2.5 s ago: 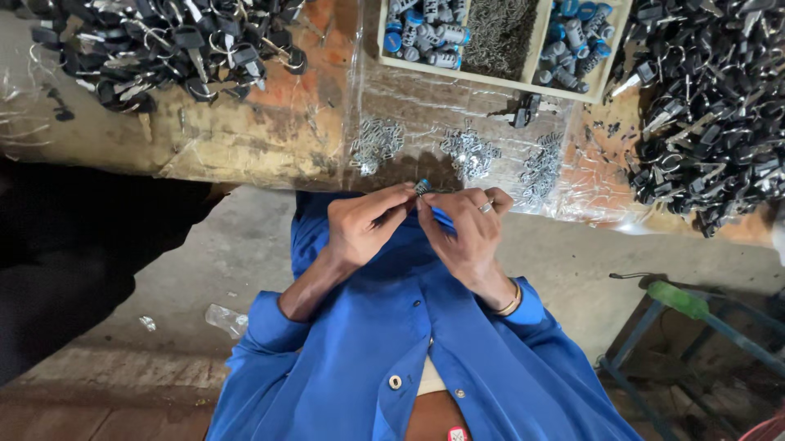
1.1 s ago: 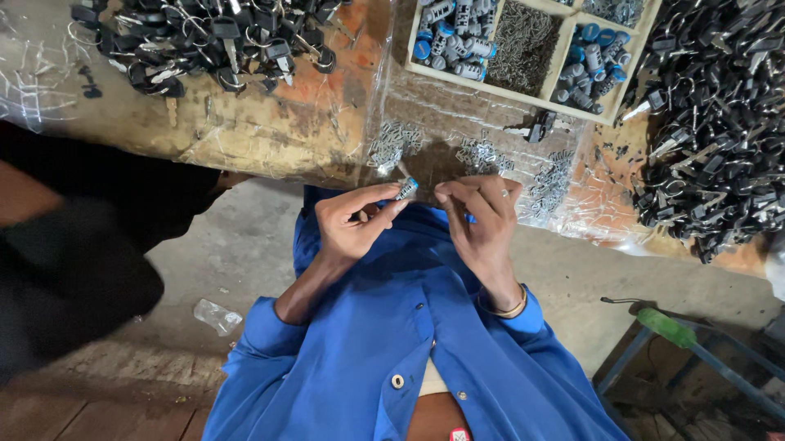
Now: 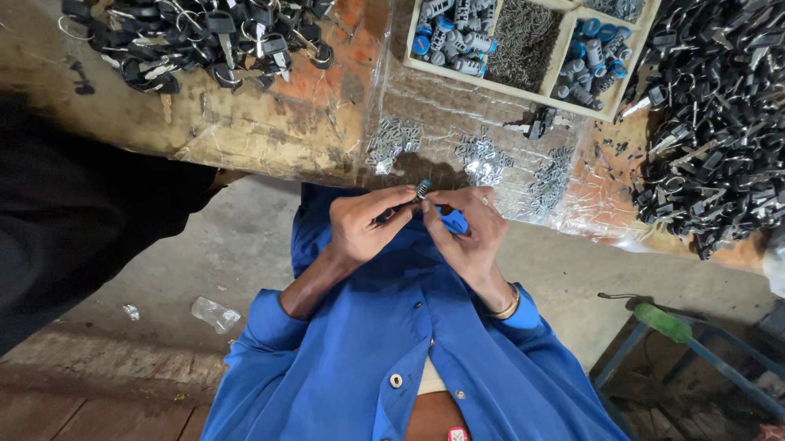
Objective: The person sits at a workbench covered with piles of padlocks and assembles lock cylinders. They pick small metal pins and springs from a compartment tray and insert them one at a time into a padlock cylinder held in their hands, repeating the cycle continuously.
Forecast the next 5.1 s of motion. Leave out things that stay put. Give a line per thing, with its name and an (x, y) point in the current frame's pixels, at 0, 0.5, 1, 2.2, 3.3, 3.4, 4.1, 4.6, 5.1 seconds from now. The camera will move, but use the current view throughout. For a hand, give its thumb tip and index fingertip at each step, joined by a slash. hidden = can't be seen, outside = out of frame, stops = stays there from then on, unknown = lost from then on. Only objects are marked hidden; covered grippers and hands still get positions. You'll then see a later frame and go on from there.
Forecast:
grey lock cylinder with blue cap: (421, 190) (425, 200) (429, 211) (417, 216) hidden hidden hidden hidden hidden
bunch of black-headed keys: (537, 124) (537, 124) hidden (435, 215) hidden hidden hidden hidden hidden
left hand: (411, 208)/(409, 191) (421, 218)/(434, 206) (423, 216)/(427, 202) (408, 218)/(410, 211) (390, 122)/(383, 106) (381, 116)/(374, 101) (357, 72)/(347, 55) stops
right hand: (427, 205)/(437, 197) (428, 228)/(442, 209) (517, 149)/(534, 127) (435, 219)/(442, 207) (431, 201)/(443, 168) (431, 184)/(450, 149) (525, 118)/(500, 105) (555, 71)/(534, 52) (547, 73)/(525, 57)

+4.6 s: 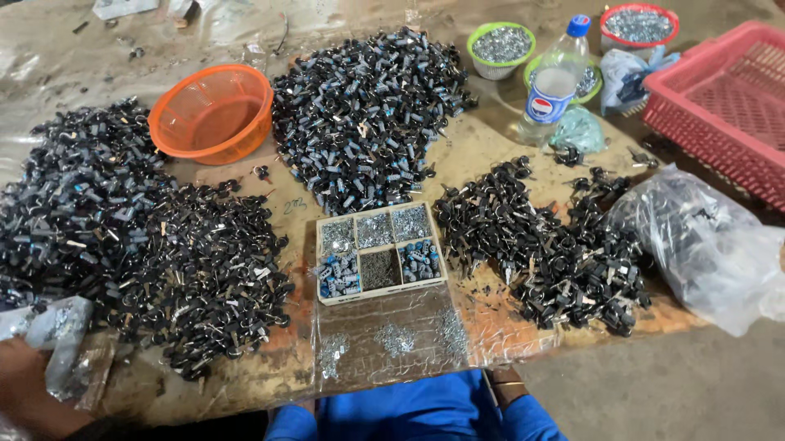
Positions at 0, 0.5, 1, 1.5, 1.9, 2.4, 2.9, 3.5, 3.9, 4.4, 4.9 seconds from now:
bunch of black-headed keys: hidden hidden hidden hidden hidden hidden hidden hidden (512, 306) (530, 304) (549, 303)
left hand: (368, 338)/(359, 331) (366, 340)/(356, 334) (364, 348)/(354, 342) (367, 365)/(357, 359) (377, 388)/(368, 375) (392, 416)/(379, 400) outside outside (422, 339)/(421, 326) (455, 295)/(457, 277) (462, 287)/(461, 279)
right hand: (488, 280)/(471, 276) (485, 284)/(469, 281) (515, 264)/(501, 260) (514, 301)/(505, 299) (481, 421)/(481, 398) (511, 366)/(507, 351) (461, 209)/(460, 190) (519, 288)/(516, 282) (511, 304)/(509, 295) (500, 338)/(497, 313) (532, 297)/(538, 291)

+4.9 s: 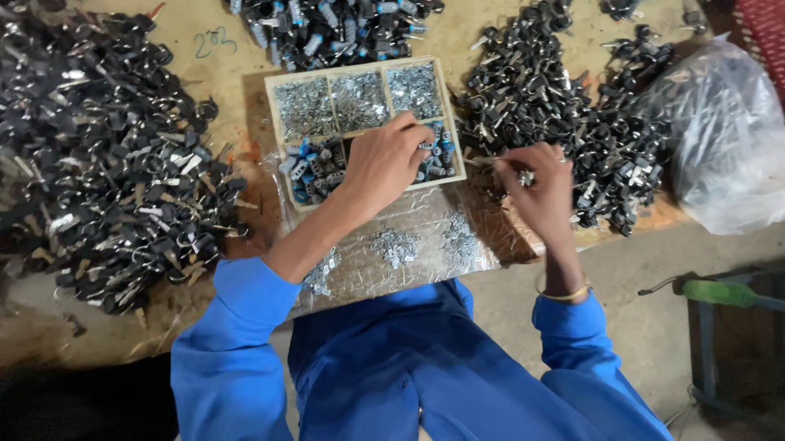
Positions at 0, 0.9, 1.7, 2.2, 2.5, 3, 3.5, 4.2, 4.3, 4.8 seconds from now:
bunch of black-headed keys: (520, 175) (446, 212) hidden hidden hidden (426, 218) stops
grey lock cylinder with blue cap: (426, 145) (382, 170) (382, 164) (394, 168) (395, 164) (380, 171) (378, 175) (379, 187) stops
grey lock cylinder with blue cap: hidden (342, 198) (345, 200) (353, 206) hidden hidden hidden hidden hidden (339, 219)
left hand: (428, 154)/(427, 145) (380, 180)/(375, 164) (379, 177)/(372, 158) (389, 181)/(385, 164) (390, 177)/(387, 163) (378, 183)/(373, 168) (373, 189)/(368, 172) (371, 198)/(365, 184) (371, 198)/(365, 184) (376, 198)/(371, 182)
right hand: (499, 166)/(506, 160) (431, 208)/(431, 197) (399, 180)/(406, 164) (405, 186)/(411, 165) (407, 178)/(406, 160) (398, 168)/(395, 161) (398, 172)/(385, 155) (392, 180)/(393, 171) (394, 177)/(394, 168) (389, 187)/(389, 177)

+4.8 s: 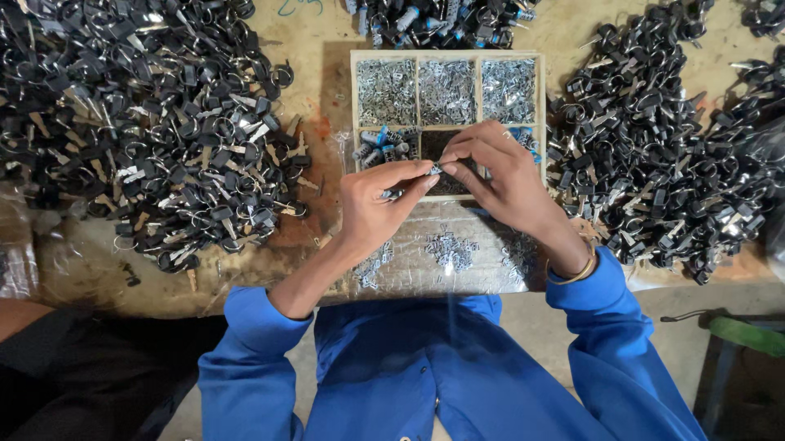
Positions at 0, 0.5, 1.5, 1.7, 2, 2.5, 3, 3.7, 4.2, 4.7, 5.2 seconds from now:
right hand: (447, 169)/(449, 158) (453, 171)/(453, 157) (449, 172)/(448, 161) (462, 161)/(461, 149) (454, 169)/(456, 158) (450, 169)/(450, 158) (468, 149)/(478, 140) (447, 175)/(438, 167) (455, 181)/(444, 162) (464, 155)/(471, 152) (448, 168)/(443, 165)

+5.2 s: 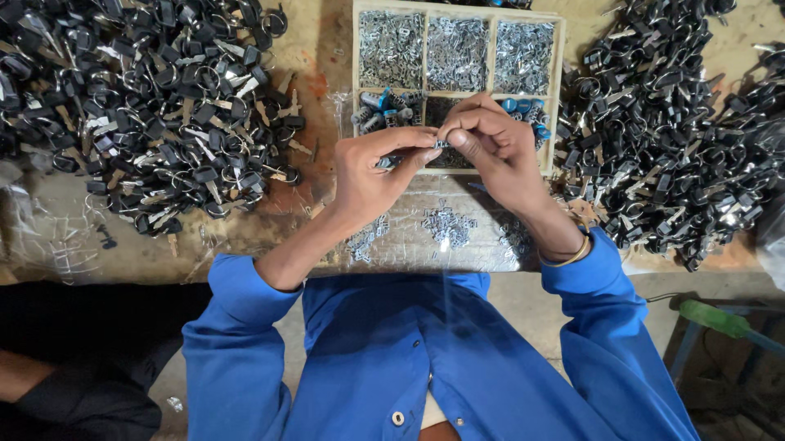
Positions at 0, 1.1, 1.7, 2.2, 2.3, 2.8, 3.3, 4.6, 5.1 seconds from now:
right hand: (451, 138)/(445, 135) (461, 127)/(465, 122) (455, 141)/(457, 129) (461, 144)/(451, 128) (466, 127)/(453, 108) (461, 126)/(465, 120) (453, 136)/(450, 124) (465, 122)/(464, 107) (495, 194)/(498, 183)

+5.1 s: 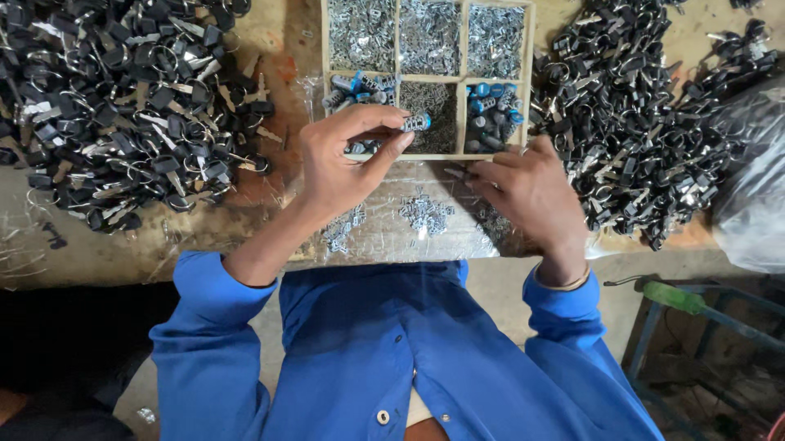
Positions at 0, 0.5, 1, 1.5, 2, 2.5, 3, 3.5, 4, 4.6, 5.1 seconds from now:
grey lock cylinder with blue cap: (416, 123) (390, 198) (389, 254) (400, 244) (352, 246) (360, 247) (393, 245) (397, 245) (394, 251) (385, 250) (386, 249)
left hand: (406, 134)/(399, 119) (379, 207)/(369, 196) (388, 265)/(382, 250) (392, 259)/(389, 246) (353, 255)/(339, 245) (361, 257)/(350, 247) (391, 257)/(383, 245) (391, 262)/(390, 252) (394, 260)/(385, 248) (385, 259)/(376, 245) (386, 258)/(375, 245)
right hand: (472, 185)/(475, 174) (424, 246)/(436, 234) (423, 256)/(422, 249) (411, 251)/(414, 229) (373, 253)/(369, 219) (391, 259)/(391, 243) (414, 245)/(412, 241) (409, 257)/(417, 246) (455, 244)/(470, 230) (441, 258)/(451, 246) (532, 206)/(545, 183)

